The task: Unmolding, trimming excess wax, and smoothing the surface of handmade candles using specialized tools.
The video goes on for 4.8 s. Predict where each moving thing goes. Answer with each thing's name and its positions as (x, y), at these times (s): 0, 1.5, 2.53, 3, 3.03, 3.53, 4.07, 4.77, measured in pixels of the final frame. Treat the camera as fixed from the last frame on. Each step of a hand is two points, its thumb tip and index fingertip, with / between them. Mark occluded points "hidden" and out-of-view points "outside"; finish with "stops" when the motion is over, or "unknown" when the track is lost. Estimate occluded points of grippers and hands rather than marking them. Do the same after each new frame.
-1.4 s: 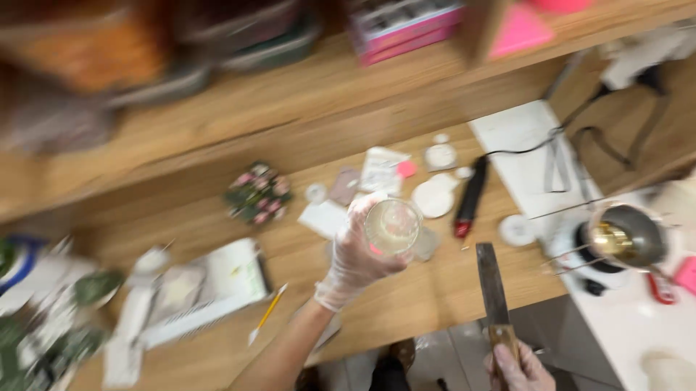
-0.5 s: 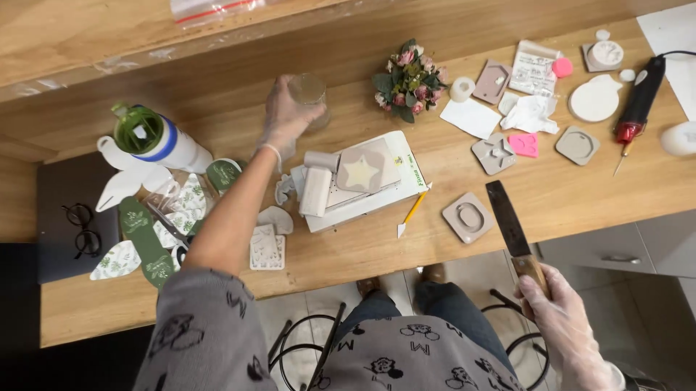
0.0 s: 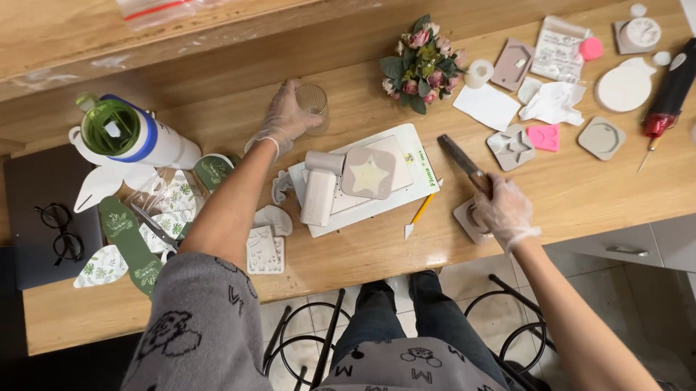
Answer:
wooden-handled knife: (468, 167) (449, 134) stops
left hand: (324, 121)/(303, 91) (315, 262)/(297, 252) (316, 262)/(299, 252) (316, 262)/(300, 252) (317, 262)/(300, 253) (315, 272)/(301, 263) (341, 248)/(338, 230) unknown
right hand: (474, 194)/(487, 177) (366, 182)/(364, 153) (368, 175)/(364, 145) (362, 174)/(361, 143) (361, 176)/(360, 144) (434, 173)/(433, 161) (592, 178)/(591, 188) (654, 87)/(681, 86)

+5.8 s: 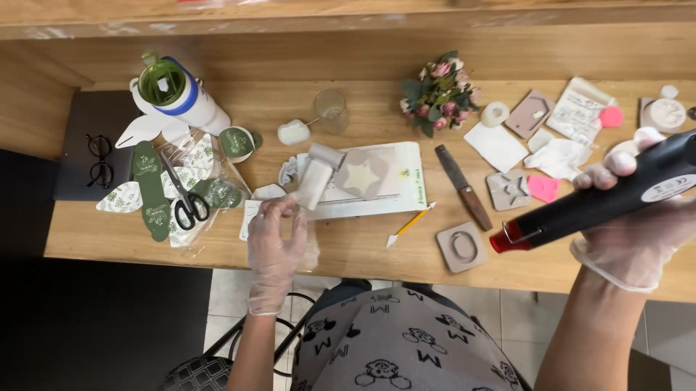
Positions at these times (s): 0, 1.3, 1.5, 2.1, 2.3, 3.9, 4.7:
black heat gun with red nozzle: (609, 198) (404, 157) (404, 159) (400, 155) (398, 153) (589, 194) (426, 175)
left hand: (302, 218)/(296, 199) (351, 138)/(381, 135) (350, 137)/(382, 131) (352, 138)/(384, 134) (352, 139)/(383, 133) (318, 131)/(360, 120) (325, 138)/(363, 130)
right hand: outside/(654, 147) (390, 170)/(422, 138) (391, 170)/(421, 138) (384, 166)/(413, 133) (385, 165)/(412, 132) (656, 206)/(657, 192) (421, 182)/(458, 157)

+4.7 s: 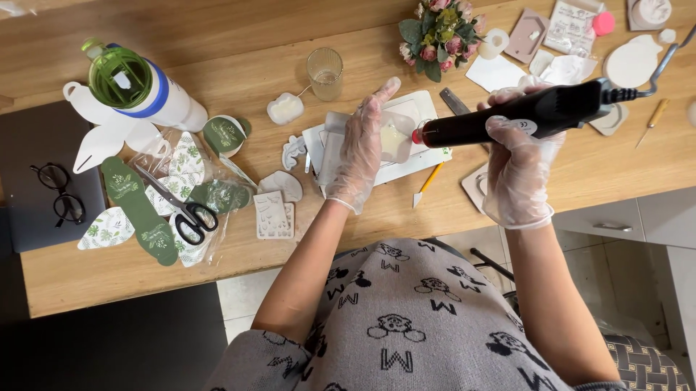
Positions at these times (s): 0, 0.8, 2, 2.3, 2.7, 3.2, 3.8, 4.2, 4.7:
black heat gun with red nozzle: (511, 117) (500, 174) (491, 137) (502, 131) (630, 113) (536, 130) (631, 150) (667, 117) (687, 107)
left hand: (373, 102)/(400, 86) (370, 102)/(397, 87) (365, 106)/(394, 85) (365, 109)/(393, 86) (363, 99)/(395, 85) (370, 101)/(400, 89) (410, 85)/(442, 69) (604, 122)/(602, 97) (662, 116)/(617, 97)
right hand: (494, 128)/(534, 91) (478, 196)/(518, 151) (465, 159)/(504, 116) (473, 148)/(515, 111) outside (526, 147)/(564, 104) outside/(684, 97) (686, 92)/outside outside

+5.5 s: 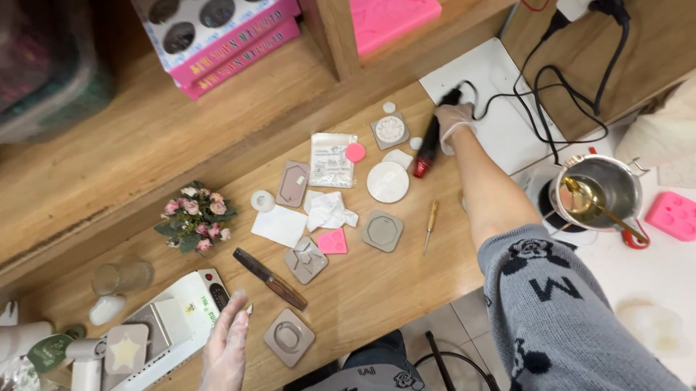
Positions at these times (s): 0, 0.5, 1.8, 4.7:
black heat gun with red nozzle: (434, 133) (442, 147) stops
left hand: (243, 317)/(242, 300) (274, 302)/(281, 271) outside outside
right hand: (438, 129)/(447, 132) (396, 176)/(379, 168) outside unknown

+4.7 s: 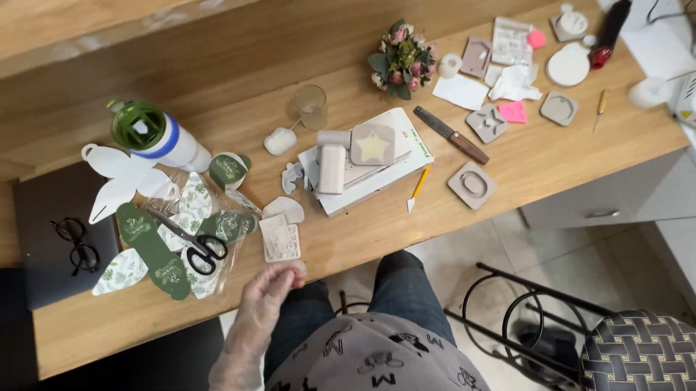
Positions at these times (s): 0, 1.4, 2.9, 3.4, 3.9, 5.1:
white silicone candle mold with wick: (280, 140) (280, 140) (268, 128) hidden hidden (355, 248)
wooden-handled awl: (601, 106) (601, 106) (601, 106) (641, 68) (677, 64) outside
left hand: (292, 278)/(300, 273) (298, 214)/(300, 204) (291, 129)/(276, 119) unknown

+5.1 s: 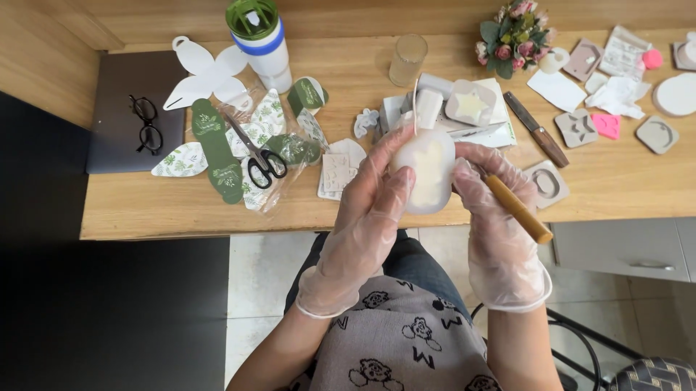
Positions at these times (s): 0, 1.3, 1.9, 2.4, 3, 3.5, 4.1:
white silicone candle mold with wick: (424, 171) (433, 157) (427, 169) stops
wooden-handled awl: (509, 201) (579, 211) (592, 156) (585, 160) (585, 157) (565, 140) (574, 190)
left hand: (410, 178)/(414, 130) (397, 153)/(421, 120) (395, 147)/(427, 123) (400, 147)/(430, 127) (401, 147)/(432, 126) (395, 142)/(438, 132) (397, 141)/(436, 127)
right hand: (457, 176)/(453, 152) (534, 175)/(525, 148) (517, 131)/(526, 140) (505, 136)/(520, 150) (510, 135)/(523, 146) (510, 129)/(505, 136) (502, 144)/(524, 165)

